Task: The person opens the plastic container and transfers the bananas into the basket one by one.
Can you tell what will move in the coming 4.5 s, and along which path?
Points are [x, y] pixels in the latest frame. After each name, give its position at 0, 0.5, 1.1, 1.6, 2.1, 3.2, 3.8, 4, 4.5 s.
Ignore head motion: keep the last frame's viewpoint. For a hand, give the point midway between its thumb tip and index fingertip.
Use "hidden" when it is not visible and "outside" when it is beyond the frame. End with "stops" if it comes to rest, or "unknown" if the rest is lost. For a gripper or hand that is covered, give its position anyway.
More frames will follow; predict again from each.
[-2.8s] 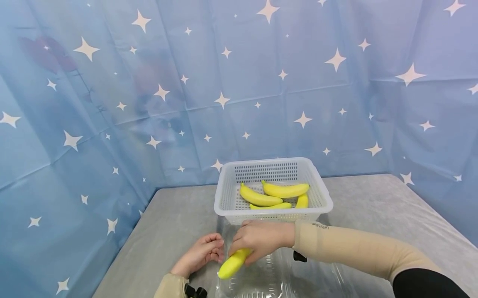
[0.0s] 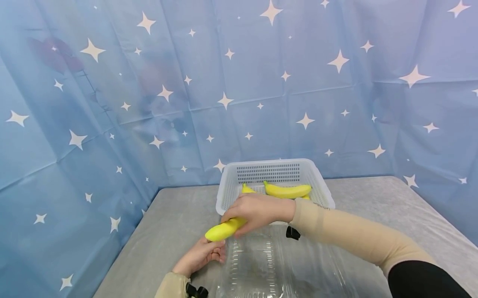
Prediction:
yellow banana: [229, 227] [230, 210] [233, 191] [236, 182] [241, 186] [246, 189] [246, 191] [247, 193] [249, 199]
right hand: [235, 231] [235, 214] [237, 195] [240, 186] [246, 190] [250, 191] [251, 194] [253, 193] [253, 198]

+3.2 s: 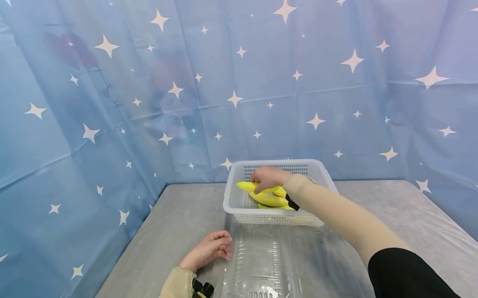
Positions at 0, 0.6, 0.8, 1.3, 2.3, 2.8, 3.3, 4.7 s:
yellow banana: [254, 188] [254, 190] [255, 192] [257, 198] [256, 207] [257, 208] hidden hidden
right hand: [258, 190] [259, 194] [261, 192] [261, 198] [263, 204] [259, 208] [261, 202] [283, 189]

